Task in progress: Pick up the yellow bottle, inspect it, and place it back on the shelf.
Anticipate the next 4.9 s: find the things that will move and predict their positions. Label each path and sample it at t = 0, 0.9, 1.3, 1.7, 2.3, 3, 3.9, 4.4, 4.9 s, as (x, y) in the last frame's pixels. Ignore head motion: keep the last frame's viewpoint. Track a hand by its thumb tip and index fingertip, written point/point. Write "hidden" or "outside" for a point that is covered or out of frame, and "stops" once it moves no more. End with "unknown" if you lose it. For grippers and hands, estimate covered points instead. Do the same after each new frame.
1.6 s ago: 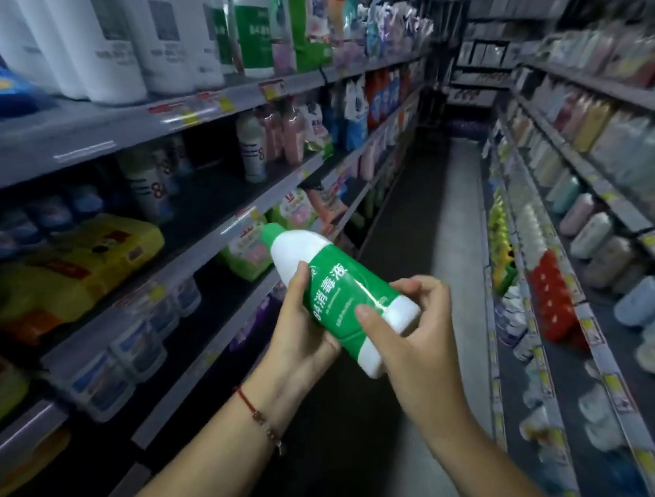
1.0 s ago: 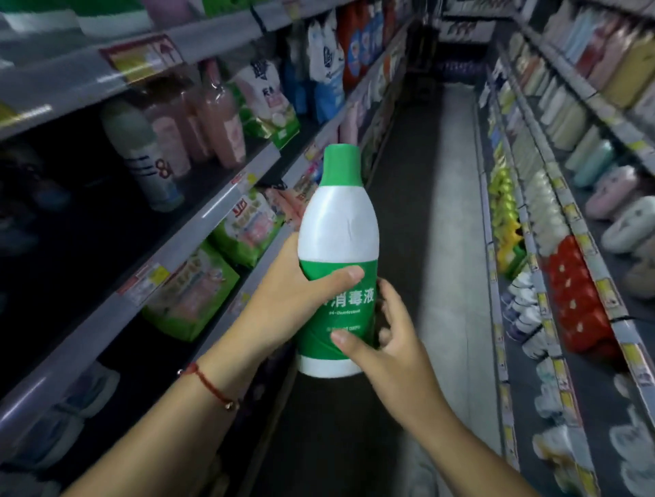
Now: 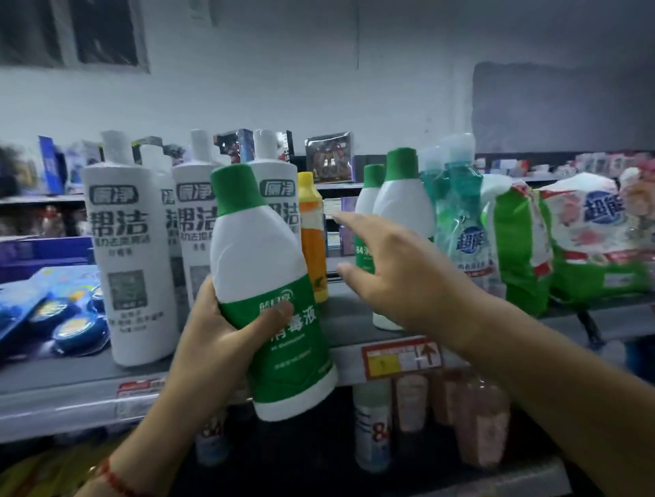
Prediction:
white disinfectant bottle with green cap and label: (271, 295) (274, 282) (264, 267) (260, 227) (349, 230) (344, 238) stops
yellow and orange dish soap bottle: (312, 238) (318, 239) (326, 238) (355, 182) (478, 217) (481, 288) outside hidden hidden
left hand: (295, 314)/(267, 272) (296, 297)/(267, 254) (289, 289)/(260, 246) (294, 262)/(258, 217) (367, 251)/(329, 191) (401, 287)/(375, 237) unknown
right hand: (336, 262)/(331, 205) (294, 221)/(294, 203) (304, 201)/(316, 165) (341, 122)/(358, 76) (463, 137)/(473, 80) (445, 229)/(438, 164) outside unknown

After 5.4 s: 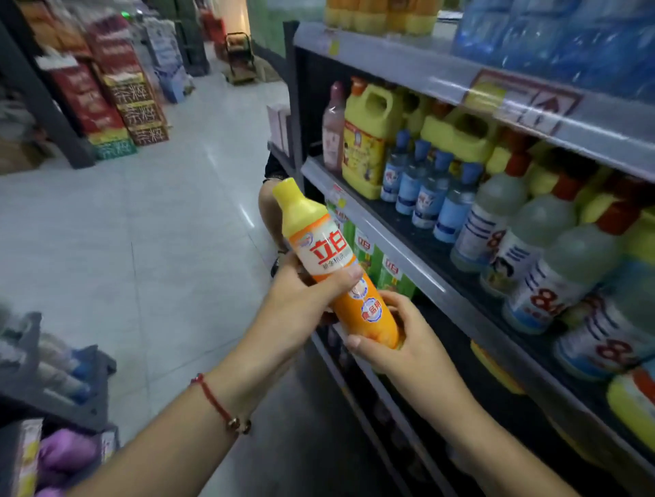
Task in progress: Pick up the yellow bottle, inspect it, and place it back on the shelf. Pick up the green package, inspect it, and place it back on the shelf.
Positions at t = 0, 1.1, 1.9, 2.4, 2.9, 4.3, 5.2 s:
yellow and orange dish soap bottle: (336, 264) outside outside outside hidden hidden hidden
right hand: (345, 343)/(366, 295) outside (380, 16)/outside (439, 21)/outside unknown

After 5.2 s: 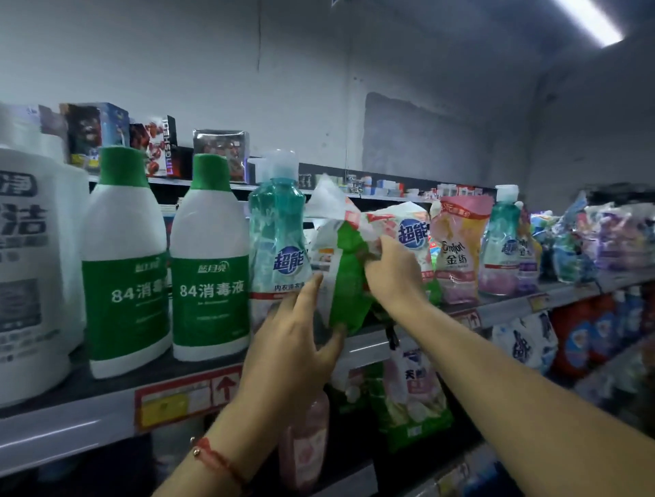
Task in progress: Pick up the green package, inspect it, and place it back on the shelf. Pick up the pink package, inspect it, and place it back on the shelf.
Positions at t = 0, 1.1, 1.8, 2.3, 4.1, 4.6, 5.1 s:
green and white floral detergent bag: (343, 256) outside outside outside hidden (484, 234) (469, 259)
pink Comfort softener pouch: (458, 249) hidden hidden hidden (434, 244) (498, 256) (567, 268)
left hand: (349, 322)/(319, 259) outside outside outside unknown
right hand: (371, 253)/(367, 256) outside outside outside (479, 230)/(470, 239) unknown

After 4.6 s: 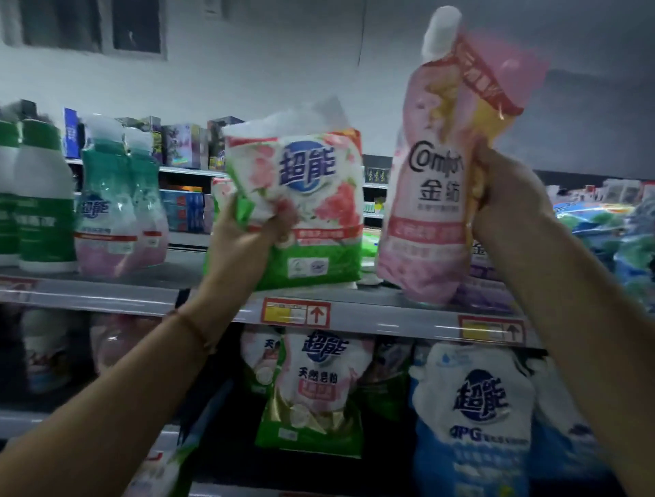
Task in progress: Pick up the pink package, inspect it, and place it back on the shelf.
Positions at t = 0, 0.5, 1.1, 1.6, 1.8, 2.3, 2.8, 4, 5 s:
green and white floral detergent bag: (297, 200) (358, 245) (348, 262) stops
pink Comfort softener pouch: (416, 247) (533, 279) (412, 366) outside outside outside outside outside outside
left hand: (302, 208)/(284, 190) (346, 238)/(336, 244) (414, 416)/(396, 379) outside outside outside outside outside outside

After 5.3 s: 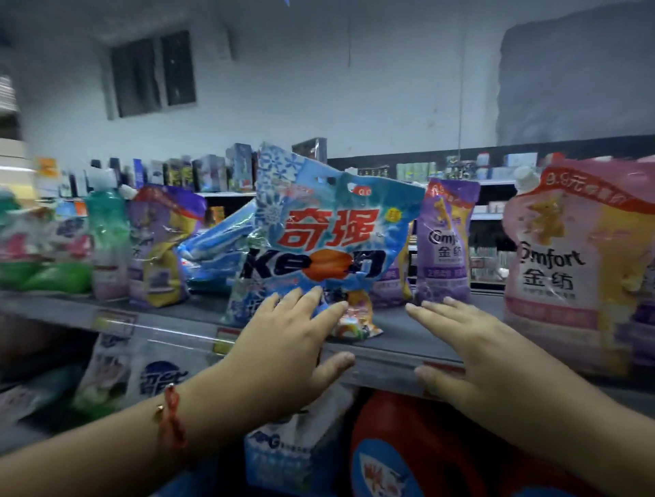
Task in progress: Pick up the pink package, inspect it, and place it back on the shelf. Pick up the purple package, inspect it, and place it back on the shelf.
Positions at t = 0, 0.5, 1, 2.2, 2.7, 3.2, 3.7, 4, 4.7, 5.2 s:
purple Comfort softener pouch: (164, 246) (164, 246) (163, 247) outside outside outside outside (400, 449) (458, 256) (463, 258)
left hand: (360, 356)/(350, 293) (69, 316)/(79, 270) (95, 302)/(111, 263) outside outside outside outside outside/(374, 458) (453, 292)/(424, 265) (457, 288)/(412, 252)
right hand: (405, 361)/(397, 284) (105, 320)/(119, 259) (151, 245)/(171, 253) outside outside outside outside (421, 480)/(412, 461) (480, 272)/(486, 276) (498, 284)/(505, 283)

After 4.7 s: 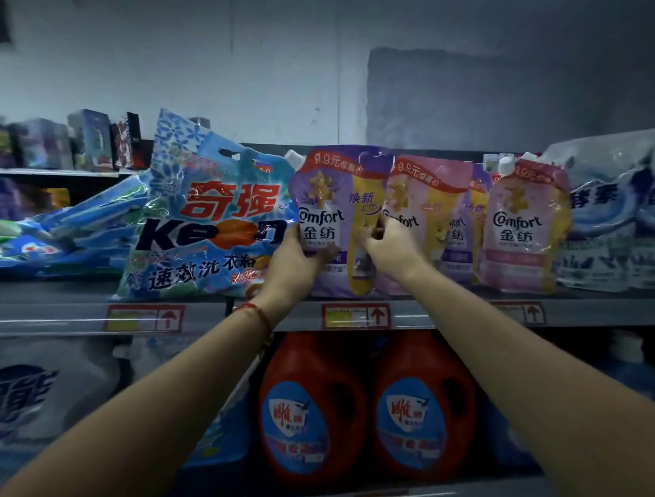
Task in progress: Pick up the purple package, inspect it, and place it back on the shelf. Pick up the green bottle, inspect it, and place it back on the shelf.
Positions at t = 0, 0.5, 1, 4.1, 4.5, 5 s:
left hand: (338, 247)/(315, 229) (340, 245)/(305, 219) (314, 275)/(296, 237) outside outside outside
right hand: (355, 230)/(359, 234) (367, 241)/(371, 240) (338, 257)/(349, 219) outside outside outside

